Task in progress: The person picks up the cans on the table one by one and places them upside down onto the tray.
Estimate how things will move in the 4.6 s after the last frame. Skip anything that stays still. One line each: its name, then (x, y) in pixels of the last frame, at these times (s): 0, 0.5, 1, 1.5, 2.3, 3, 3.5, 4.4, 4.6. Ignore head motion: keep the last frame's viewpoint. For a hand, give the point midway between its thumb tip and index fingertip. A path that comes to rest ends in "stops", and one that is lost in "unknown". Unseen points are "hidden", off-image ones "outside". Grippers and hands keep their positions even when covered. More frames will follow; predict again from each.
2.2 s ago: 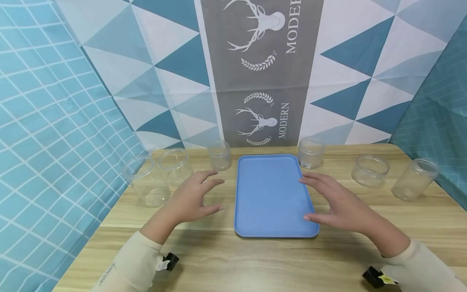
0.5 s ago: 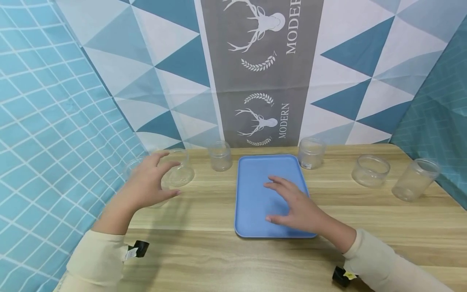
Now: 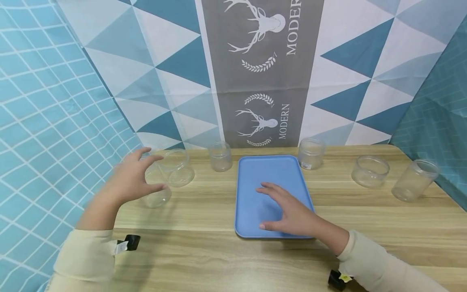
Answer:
tall clear plastic can: (149, 183) (149, 183) (149, 183) (149, 183) (148, 183) (159, 180) (175, 180) (190, 177) (192, 177)
left hand: (158, 173) (147, 169) (150, 169) (150, 165) (148, 170) (149, 170) (158, 170) (171, 168) (174, 168)
right hand: (255, 209) (252, 210) (246, 206) (241, 204) (234, 199) (235, 191) (235, 191) (239, 188) (240, 187)

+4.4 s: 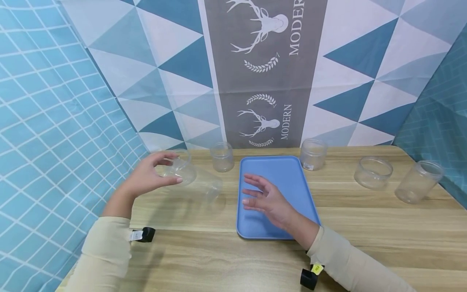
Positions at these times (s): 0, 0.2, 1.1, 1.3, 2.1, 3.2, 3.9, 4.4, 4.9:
tall clear plastic can: (192, 178) (195, 177) (213, 176) (221, 177) (242, 174) (262, 174) (279, 167) (291, 163) (296, 161)
left hand: (173, 168) (176, 168) (200, 167) (206, 168) (224, 165) (242, 168) (244, 173) (243, 177) (238, 178)
right hand: (241, 189) (242, 188) (246, 186) (248, 185) (261, 174) (281, 171) (303, 168) (314, 164) (320, 161)

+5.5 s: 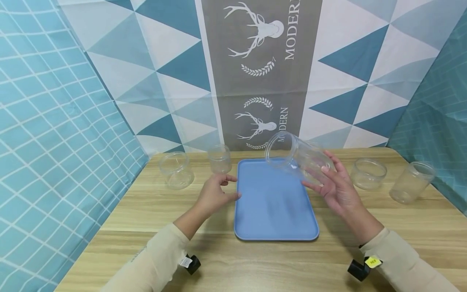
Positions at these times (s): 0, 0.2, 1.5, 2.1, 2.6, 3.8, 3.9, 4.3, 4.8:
left hand: (234, 188) (233, 191) (234, 198) stops
right hand: (323, 159) (324, 159) (328, 157) (325, 157) (322, 154) (306, 149) (304, 149) (297, 148) (294, 149)

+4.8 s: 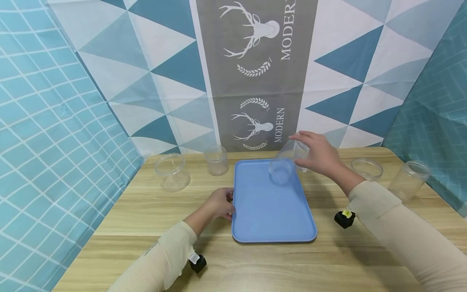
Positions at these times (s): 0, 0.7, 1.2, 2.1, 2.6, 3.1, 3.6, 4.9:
left hand: (230, 202) (229, 202) (229, 201) (229, 201) (230, 201) (230, 202) (231, 199) (262, 200)
right hand: (290, 150) (284, 151) (278, 150) (270, 148) (280, 143) (292, 147) (303, 157) (335, 162)

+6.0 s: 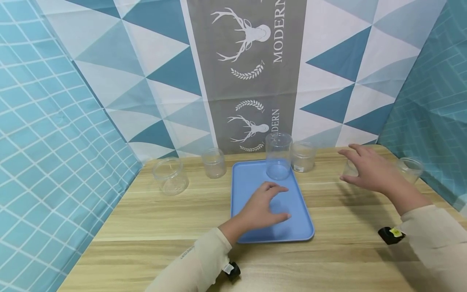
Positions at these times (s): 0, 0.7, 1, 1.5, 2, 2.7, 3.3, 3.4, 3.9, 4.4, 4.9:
short wide clear plastic can: (360, 172) (360, 172) (360, 172) (359, 171) (358, 172) (353, 172) (348, 174) (347, 175) (343, 177) (340, 179) (334, 182)
left hand: (286, 204) (306, 206) (312, 205) (316, 203) (318, 197) (322, 191) (319, 187) (317, 186) (312, 183) (309, 182) (306, 182)
right hand: (340, 166) (348, 166) (350, 167) (349, 166) (348, 165) (344, 167) (341, 169) (340, 169) (340, 172) (340, 175) (334, 178)

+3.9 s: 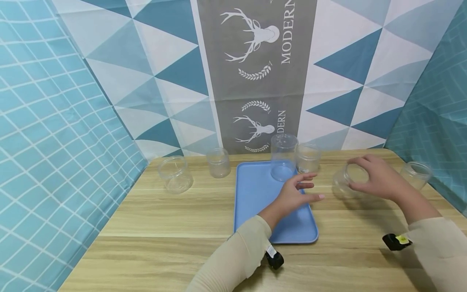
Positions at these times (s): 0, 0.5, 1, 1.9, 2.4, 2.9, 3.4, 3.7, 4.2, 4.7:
short wide clear plastic can: (350, 180) (346, 182) (340, 184) (326, 188) (321, 189) (318, 189) (315, 188) (310, 187) (303, 187) (287, 179)
left hand: (318, 185) (315, 184) (312, 184) (308, 178) (306, 179) (305, 181) (299, 181) (294, 178) (289, 178) (272, 171)
right hand: (347, 175) (346, 178) (341, 181) (332, 184) (327, 186) (325, 187) (326, 183) (331, 177) (327, 181) (314, 195)

